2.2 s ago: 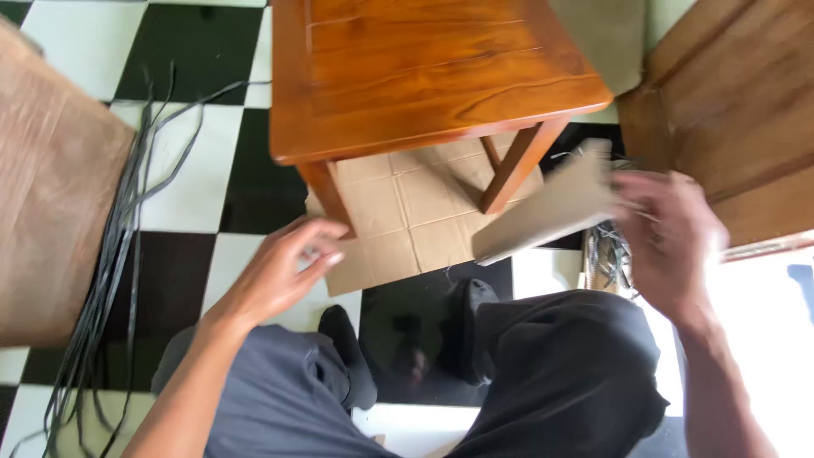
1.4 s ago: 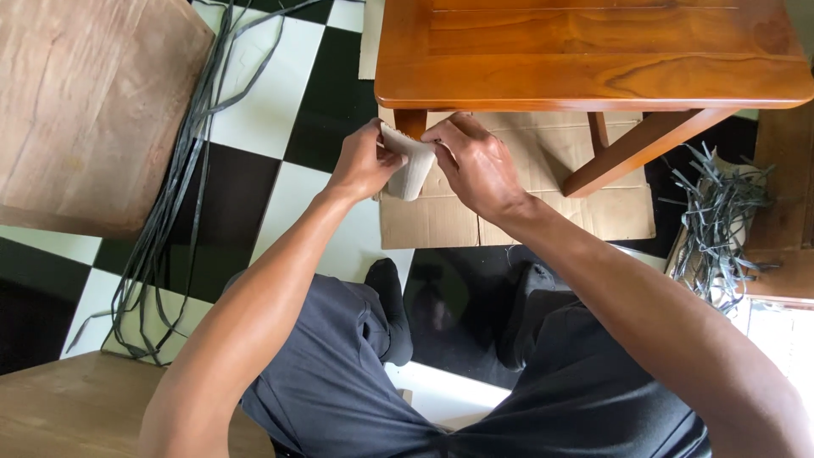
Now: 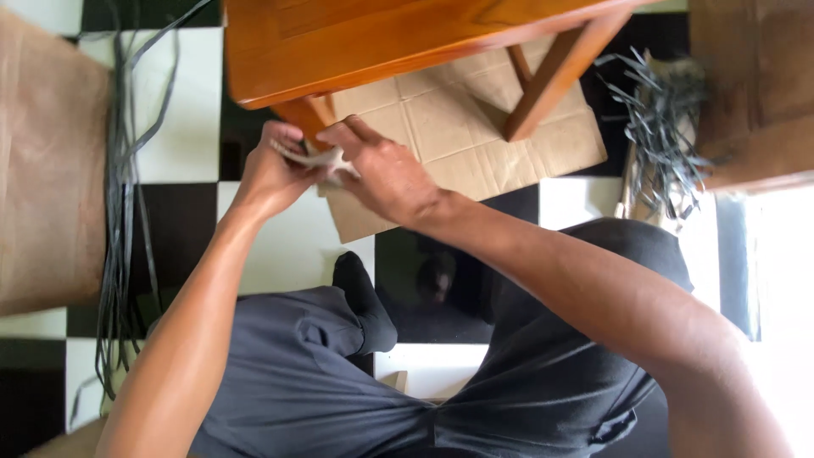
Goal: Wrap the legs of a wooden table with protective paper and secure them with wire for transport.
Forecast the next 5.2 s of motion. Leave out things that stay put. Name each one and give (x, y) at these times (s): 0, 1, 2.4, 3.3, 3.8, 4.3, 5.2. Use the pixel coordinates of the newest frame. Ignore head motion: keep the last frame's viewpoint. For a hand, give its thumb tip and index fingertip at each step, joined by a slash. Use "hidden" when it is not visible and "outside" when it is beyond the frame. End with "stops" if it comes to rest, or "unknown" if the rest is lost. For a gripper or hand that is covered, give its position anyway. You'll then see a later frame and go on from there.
brown corrugated paper sleeve: (318, 162) (596, 178) (638, 146) stops
brown corrugated paper sleeve: hidden hidden (808, 177) (639, 137) (602, 147) (575, 96) (575, 96)
left hand: (324, 170)/(296, 137) (381, 255)/(377, 213) (382, 270)/(379, 235) (378, 277)/(375, 243) stops
right hand: (341, 175)/(328, 141) (626, 264)/(622, 263) outside (676, 237)/(666, 239) (625, 229)/(629, 231) (637, 202)/(632, 201) (631, 227)/(641, 221)

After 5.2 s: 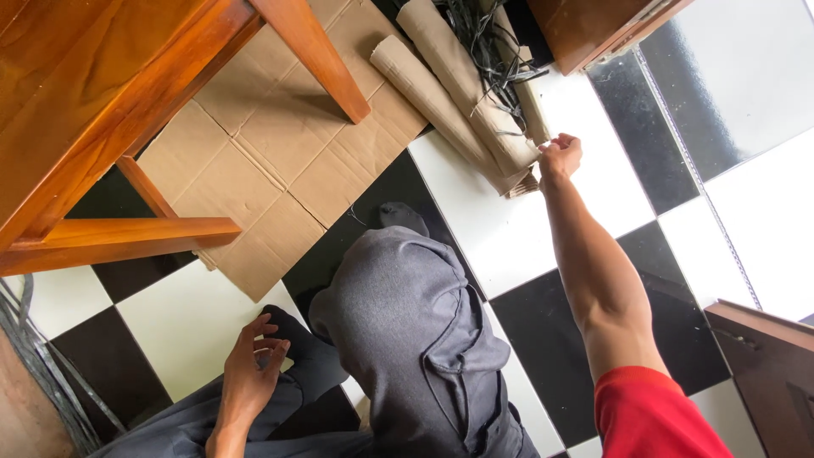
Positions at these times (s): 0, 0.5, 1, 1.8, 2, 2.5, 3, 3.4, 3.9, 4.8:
brown corrugated paper sleeve: (533, 112) (524, 92) (509, 60) (421, 193) (228, 264) (86, 330) (65, 278) (77, 264) (80, 261) (89, 260)
left hand: (287, 348)/(270, 318) (285, 350)/(267, 319) (284, 351)/(267, 319) (261, 405)/(225, 370) (278, 400)/(177, 354) (84, 329)/(74, 316) (50, 275)/(44, 263) (89, 248)/(11, 242) (91, 238)/(17, 234) (111, 223)/(31, 227)
right hand: (549, 149)/(559, 137) (546, 138)/(550, 130) (558, 112)/(560, 111) (483, 98)/(489, 98) (238, 196)/(211, 179) (41, 295)/(55, 252) (50, 266)/(54, 244) (68, 254)/(50, 230) (88, 272)/(53, 240) (88, 284)/(41, 246)

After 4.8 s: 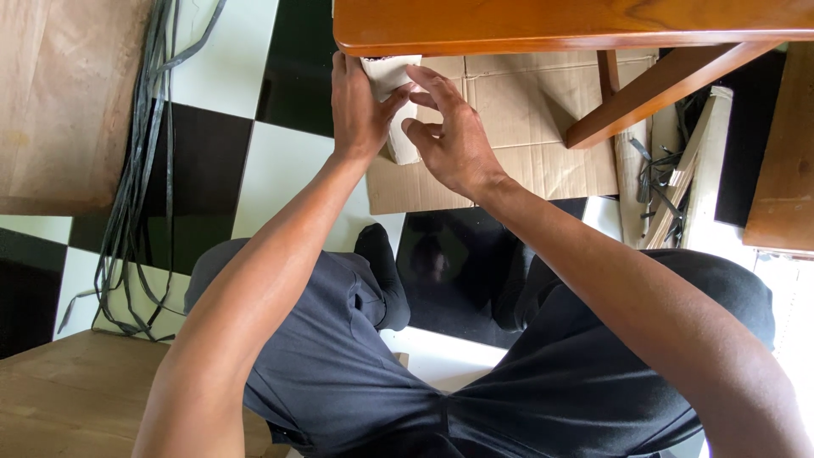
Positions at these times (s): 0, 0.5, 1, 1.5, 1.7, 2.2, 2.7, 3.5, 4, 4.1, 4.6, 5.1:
brown corrugated paper sleeve: (398, 104) (398, 98) (394, 98) (393, 96) (383, 102) (378, 104) (383, 105) (387, 98) stops
short black tie strip: hidden hidden hidden hidden hidden (662, 198) (625, 166) (453, 117) (431, 125) (428, 138) (410, 140) (404, 141)
left hand: (413, 87)/(372, 42) (410, 96)/(368, 53) (393, 112)/(371, 62) (403, 101)/(369, 71) (396, 106)/(349, 78) (391, 110)/(336, 83) (398, 116)/(344, 90) (405, 110)/(360, 80) stops
right hand: (411, 128)/(410, 71) (411, 135)/(405, 73) (410, 138)/(391, 76) (443, 156)/(436, 105) (513, 187)/(506, 169) (624, 201)/(639, 197) (567, 184)/(572, 175) (462, 123)/(468, 124) (439, 99)/(432, 96) (420, 95)/(420, 95) (412, 92)/(413, 90) (404, 83)/(398, 82)

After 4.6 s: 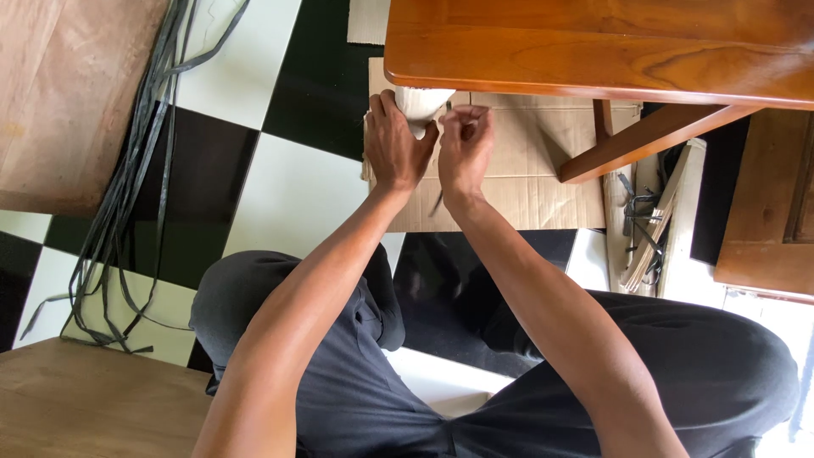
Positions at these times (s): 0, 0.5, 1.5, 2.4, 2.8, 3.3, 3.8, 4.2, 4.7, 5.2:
brown corrugated paper sleeve: (421, 112) (419, 112) (422, 117) (416, 145) (419, 147) (416, 148) stops
short black tie strip: (444, 159) (438, 160) (453, 160) hidden hidden (443, 122) (445, 125) (441, 115) (415, 137) (397, 148)
left hand: (430, 127)/(399, 100) (432, 128)/(400, 98) (435, 117)/(396, 81) (407, 85)/(420, 92) (406, 93)/(408, 86) (379, 93)/(378, 92) (368, 100)/(368, 98) (353, 114)/(362, 113) (382, 132)/(386, 135) (390, 151)/(393, 140)
right hand: (452, 114)/(452, 111) (445, 104)/(440, 103) (460, 114)/(464, 106) (453, 96)/(448, 85) (459, 86)/(452, 83) (465, 124)/(457, 130) (446, 122)/(450, 129) (444, 116)/(449, 111) (439, 140)/(424, 129) (414, 149)/(410, 144)

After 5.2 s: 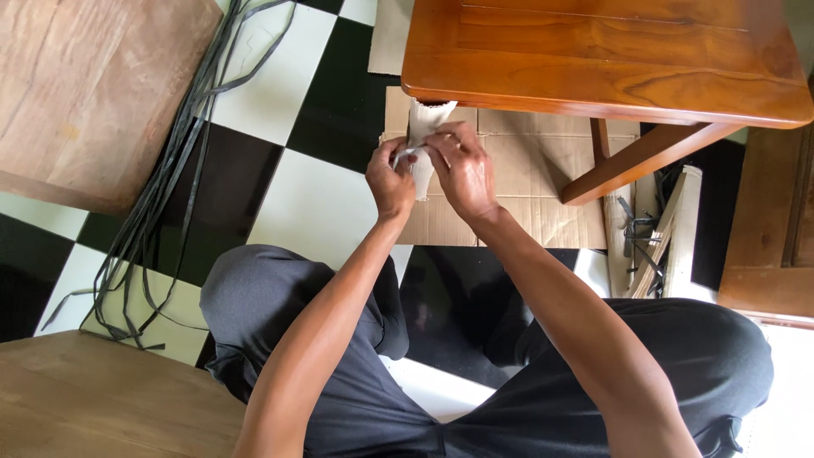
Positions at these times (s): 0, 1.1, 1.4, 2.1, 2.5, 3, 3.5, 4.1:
short black tie strip: (413, 148) (414, 132) (420, 127) (424, 135) (427, 132) (432, 130) (434, 128) (434, 122)
left hand: (406, 152)/(409, 142) (422, 158)/(404, 137) (427, 137)/(410, 121) (420, 127)/(421, 131) (428, 133)/(422, 135) (429, 135)/(428, 135) (431, 130)/(431, 131) (392, 119)/(407, 127)
right hand: (428, 146)/(425, 142) (417, 130)/(411, 133) (430, 124)/(422, 135) (433, 142)/(432, 143) (440, 138)/(439, 140) (441, 139)/(445, 142) (441, 134)/(443, 141) (472, 114)/(470, 124)

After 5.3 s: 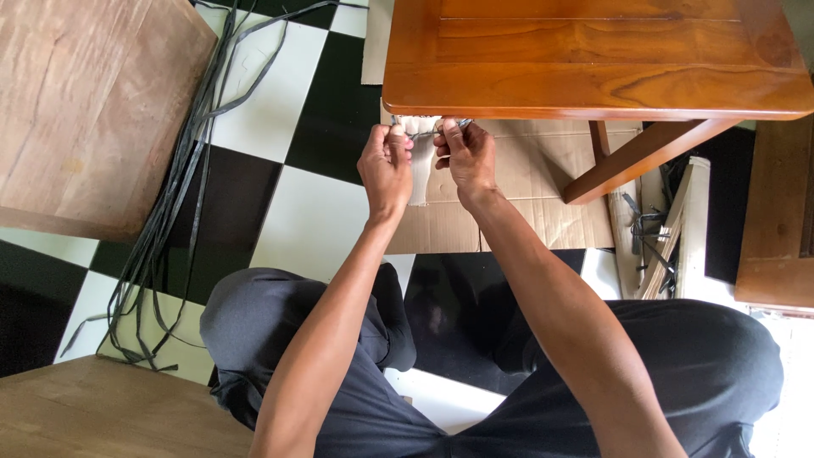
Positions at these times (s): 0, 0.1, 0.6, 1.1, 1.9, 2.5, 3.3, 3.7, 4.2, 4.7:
left hand: (396, 126)/(403, 140) (403, 132)/(405, 141) (421, 141)/(421, 148) (426, 143)/(430, 149) (429, 135)/(426, 136) (428, 136)/(425, 137) (427, 147)/(423, 141) (426, 145)/(425, 144) (413, 134)/(419, 136) (424, 143)/(420, 135)
right hand: (448, 117)/(441, 131) (448, 118)/(442, 129) (450, 141)/(445, 143) (451, 145)/(446, 148) (436, 148)/(443, 143) (438, 142)/(439, 141) (432, 133)/(437, 138) (432, 140)/(426, 137) stops

